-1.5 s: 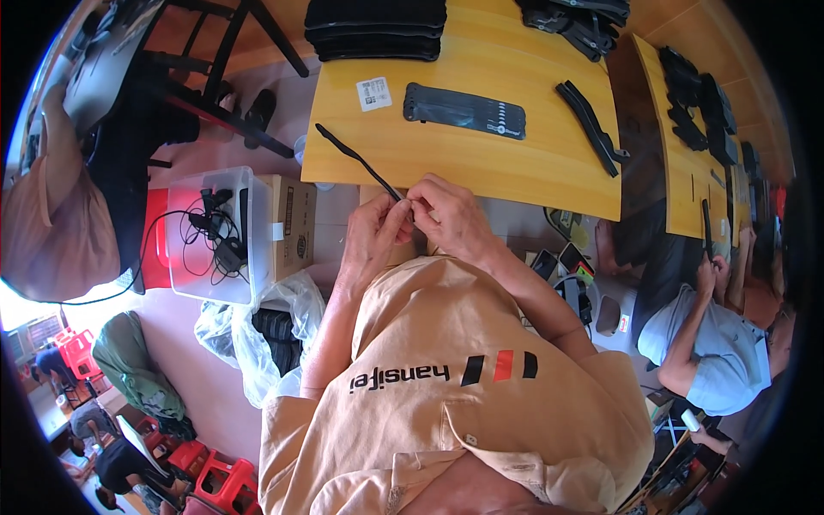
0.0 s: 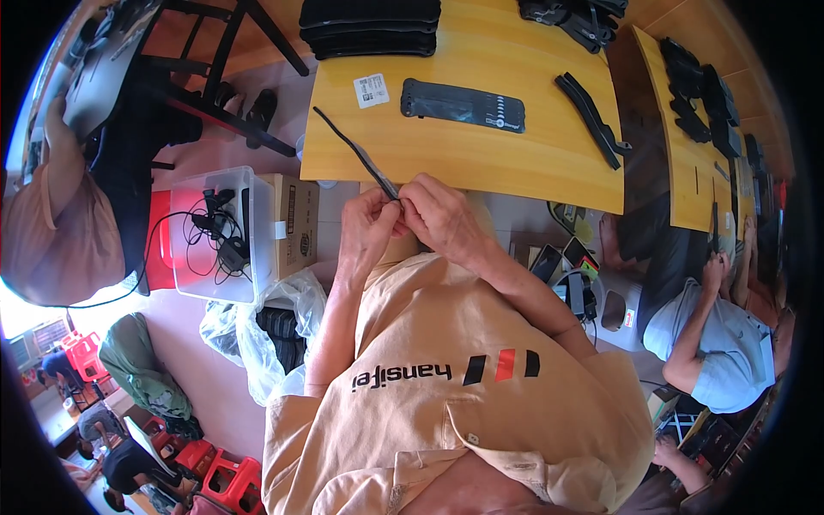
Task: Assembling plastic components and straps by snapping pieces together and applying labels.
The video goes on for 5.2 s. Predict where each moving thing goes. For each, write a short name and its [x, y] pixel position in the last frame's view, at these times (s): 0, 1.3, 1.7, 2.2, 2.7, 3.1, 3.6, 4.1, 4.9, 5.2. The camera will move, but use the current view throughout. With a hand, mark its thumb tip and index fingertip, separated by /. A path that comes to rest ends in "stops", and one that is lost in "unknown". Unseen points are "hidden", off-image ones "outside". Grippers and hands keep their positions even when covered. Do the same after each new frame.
dark grey hook-and-loop strap stack: [358, 152] [362, 151] [350, 165] [352, 164] [364, 192] [383, 211] [390, 210] [394, 205] [154, 227] [235, 150]
dark grey strap with white logo: hidden hidden hidden hidden hidden hidden hidden hidden [534, 178] [511, 222]
left hand: [394, 203]/[402, 206] [381, 208]/[379, 218] [383, 204]/[385, 222] [378, 205]/[376, 229] [368, 229]/[365, 260] [379, 232]/[365, 268] [394, 214]/[392, 251] [390, 216]/[393, 253] [133, 284]/[142, 313] [220, 211]/[238, 228]
right hand: [408, 206]/[413, 201] [394, 216]/[393, 207] [397, 202]/[397, 198] [392, 204]/[389, 204] [383, 236]/[389, 227] [401, 231]/[409, 242] [407, 209]/[413, 225] [398, 222]/[404, 231] [570, 191]/[560, 193] [555, 201]/[551, 206]

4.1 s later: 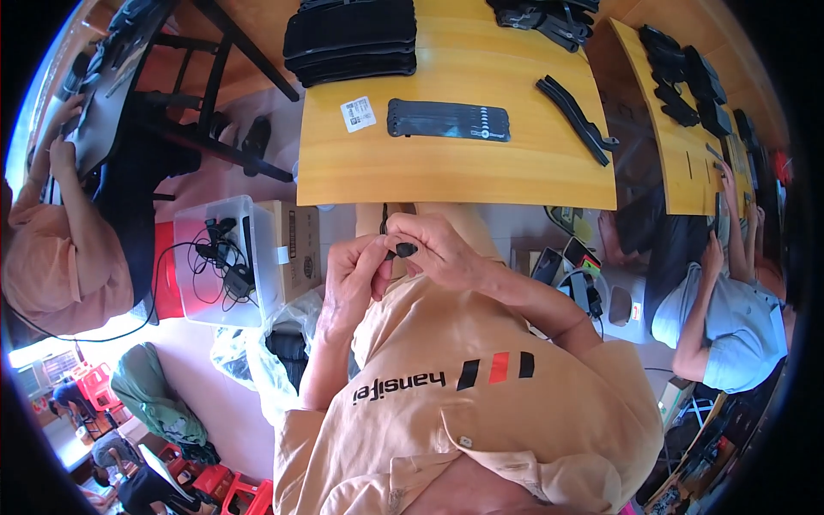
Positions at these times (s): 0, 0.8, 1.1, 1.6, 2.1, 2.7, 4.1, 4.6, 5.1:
dark grey hook-and-loop strap stack: [384, 225] [160, 259] [232, 183] [330, 161] [327, 152] stops
dark grey strap with white logo: hidden [523, 184] [504, 230] [505, 227] [471, 226] [438, 165] [446, 145] stops
left hand: [382, 236]/[388, 270] [144, 314]/[154, 342] [223, 241]/[241, 256] [342, 201]/[368, 209] [450, 219]/[441, 191] [398, 162]/[398, 168] [390, 137]/[387, 138] stops
right hand: [390, 241]/[397, 249] [560, 193]/[550, 195] [545, 205]/[542, 209] [542, 210]/[538, 205] [500, 221]/[487, 210] [509, 167]/[504, 155] [509, 151]/[511, 147] stops

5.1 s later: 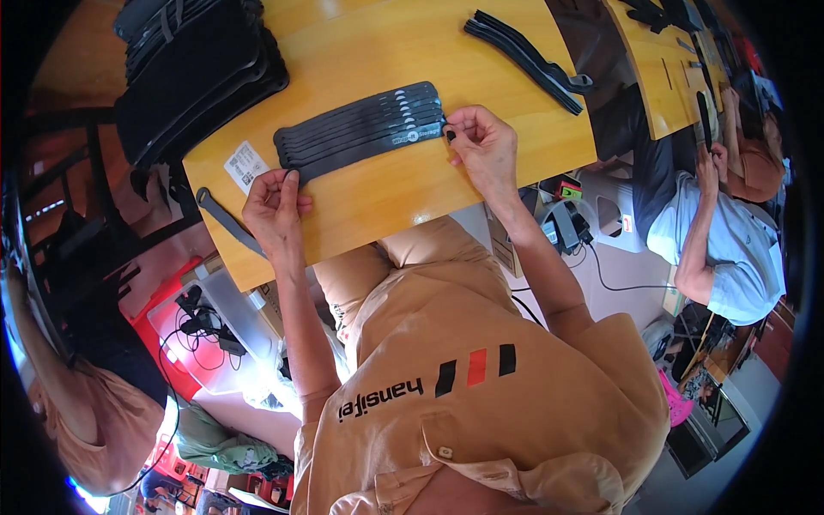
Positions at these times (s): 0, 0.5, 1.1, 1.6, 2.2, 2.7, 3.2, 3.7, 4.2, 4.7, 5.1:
dark grey hook-and-loop strap stack: [233, 225] [233, 225] [233, 225] [233, 225] [233, 225] [233, 225] [233, 225] [233, 225] [244, 226] [262, 261] [265, 262]
left hand: [292, 173]/[289, 174] [293, 171]/[290, 171] [292, 171]/[290, 173] [293, 170]/[290, 173] [296, 168]/[291, 173] [285, 165]/[261, 151] [380, 142]/[332, 100] [236, 252]/[216, 237] [288, 279]/[302, 264] [307, 270]/[319, 249] [318, 273]/[323, 250]
right hand: [448, 132]/[447, 121] [449, 129]/[449, 124] [445, 130]/[447, 123] [448, 128]/[448, 122] [448, 127]/[448, 123] [454, 119]/[452, 104] [376, 121]/[380, 79] [364, 154]/[356, 111] [309, 259]/[290, 256] [357, 277]/[340, 272] [364, 279]/[353, 277]

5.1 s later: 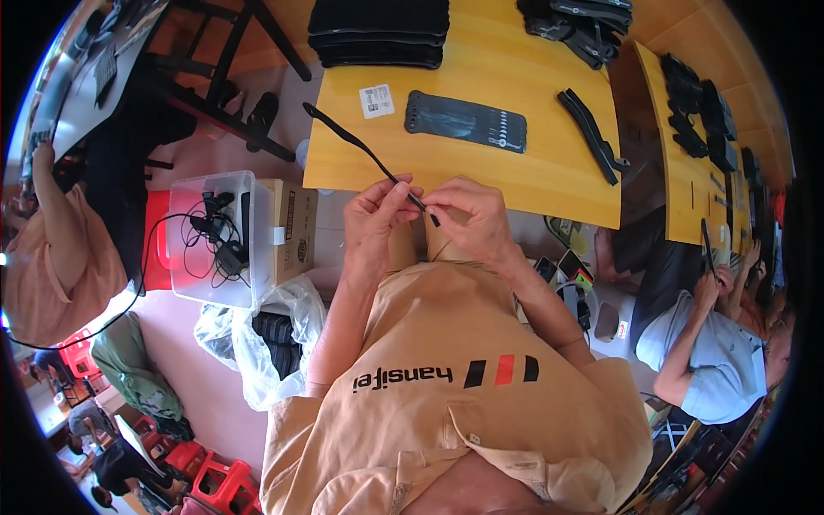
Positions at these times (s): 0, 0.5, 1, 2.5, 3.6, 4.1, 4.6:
dark grey hook-and-loop strap stack: [368, 152] [367, 156] [364, 161] [382, 146] [358, 167] stops
left hand: [402, 184]/[409, 176] [403, 185]/[410, 180] [397, 186]/[407, 184] [390, 204]/[390, 195] [382, 207]/[376, 222] [386, 208]/[377, 221] [375, 208]/[363, 225]
right hand: [434, 208]/[429, 198] [434, 213]/[428, 200] [428, 208]/[423, 201] [405, 208]/[408, 207] [391, 207]/[387, 206] stops

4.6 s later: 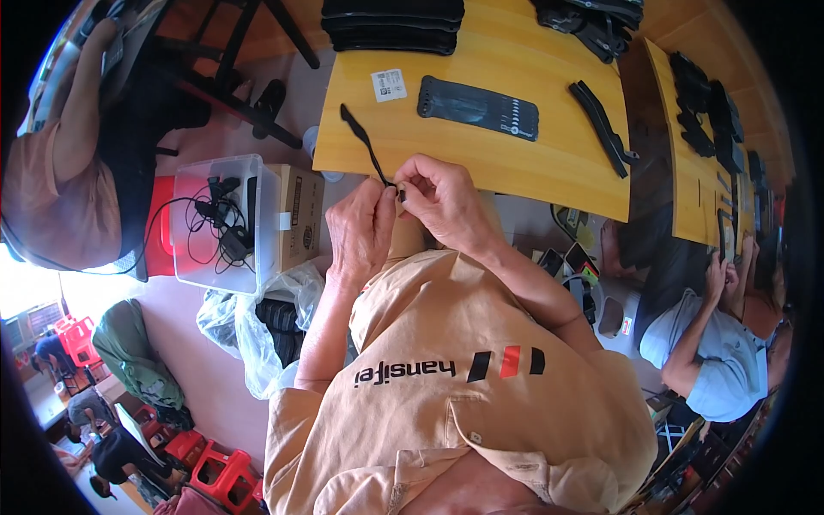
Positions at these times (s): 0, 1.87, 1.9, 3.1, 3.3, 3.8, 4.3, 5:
dark grey hook-and-loop strap stack: [369, 149] hidden hidden [213, 183] [267, 111] [352, 128] [350, 135] [344, 126]
dark grey strap with white logo: hidden hidden hidden [532, 201] [512, 221] [518, 215] [512, 208] [489, 184]
left hand: [388, 189]/[375, 206] [402, 178]/[408, 209] [403, 176]/[412, 205] [193, 191]/[209, 195] [237, 162]/[253, 155] [352, 172]/[368, 169] [366, 175]/[388, 185] [451, 170]/[461, 176]
right hand: [399, 185]/[400, 186] [414, 179]/[409, 200] [414, 178]/[409, 200] [568, 175]/[562, 192] [556, 193]/[551, 210] [553, 192]/[547, 211] [542, 204]/[538, 209] [549, 230]/[547, 217]

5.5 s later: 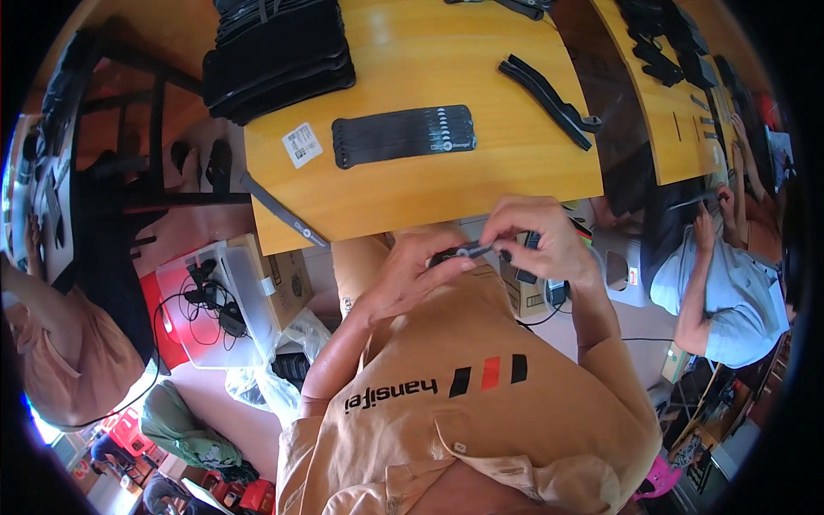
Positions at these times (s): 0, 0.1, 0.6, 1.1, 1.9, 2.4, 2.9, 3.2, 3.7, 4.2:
dark grey strap with white logo: [453, 254] [440, 244] [407, 175] [408, 161] stops
left hand: [459, 260]/[460, 247] [430, 261]/[431, 254] [345, 179]/[347, 179] [342, 169]/[338, 171] stops
right hand: [505, 240]/[490, 235] [512, 227]/[499, 216] [486, 173]/[478, 164] [474, 158]/[475, 148] stops

